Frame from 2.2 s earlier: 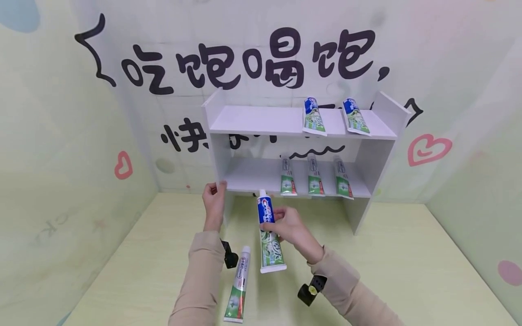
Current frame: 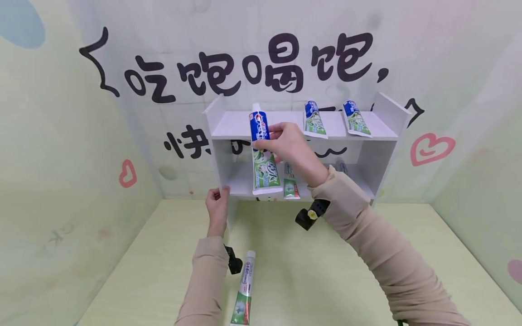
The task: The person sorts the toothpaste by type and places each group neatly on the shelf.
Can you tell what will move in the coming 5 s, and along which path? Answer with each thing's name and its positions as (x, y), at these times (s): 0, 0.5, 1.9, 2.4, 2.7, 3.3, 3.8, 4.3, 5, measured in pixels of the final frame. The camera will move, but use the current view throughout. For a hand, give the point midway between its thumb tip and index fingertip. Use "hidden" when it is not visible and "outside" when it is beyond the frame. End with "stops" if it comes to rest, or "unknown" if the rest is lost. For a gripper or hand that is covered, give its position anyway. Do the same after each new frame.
blue and green toothpaste tube: (263, 151) (266, 129) (268, 121) stops
right hand: (251, 139) (257, 118) (260, 114) (261, 113) (265, 108) (272, 141) (265, 187) (258, 210) (246, 248)

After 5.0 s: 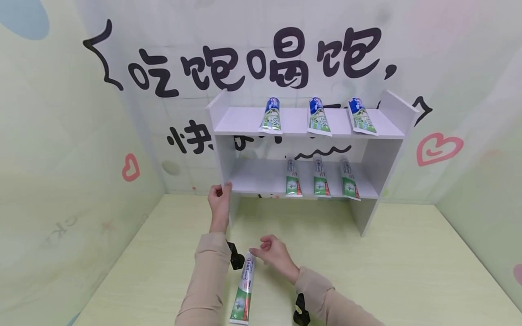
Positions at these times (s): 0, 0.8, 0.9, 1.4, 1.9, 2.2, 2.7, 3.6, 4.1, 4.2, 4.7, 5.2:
silver and green toothpaste tube: (245, 288) (244, 286) (244, 286) (250, 288) (261, 275) (263, 264) (266, 250) (262, 212) (260, 192) (260, 191) (259, 182) (259, 177)
right hand: (247, 245) (238, 266) (238, 265) (241, 267) (252, 252) (254, 241) (256, 227) (255, 192) (255, 175) (255, 173) (254, 165) (254, 162)

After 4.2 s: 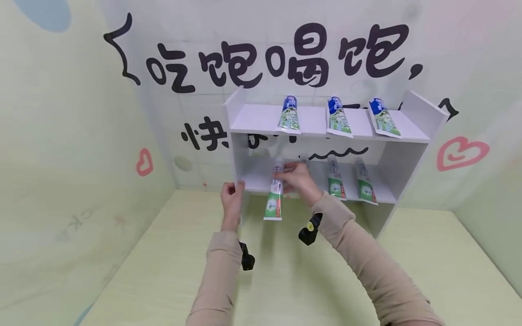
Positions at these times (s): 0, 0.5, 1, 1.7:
silver and green toothpaste tube: (275, 191) (274, 182) (274, 176) (275, 178)
right hand: (269, 173) (268, 164) (268, 161) (271, 165)

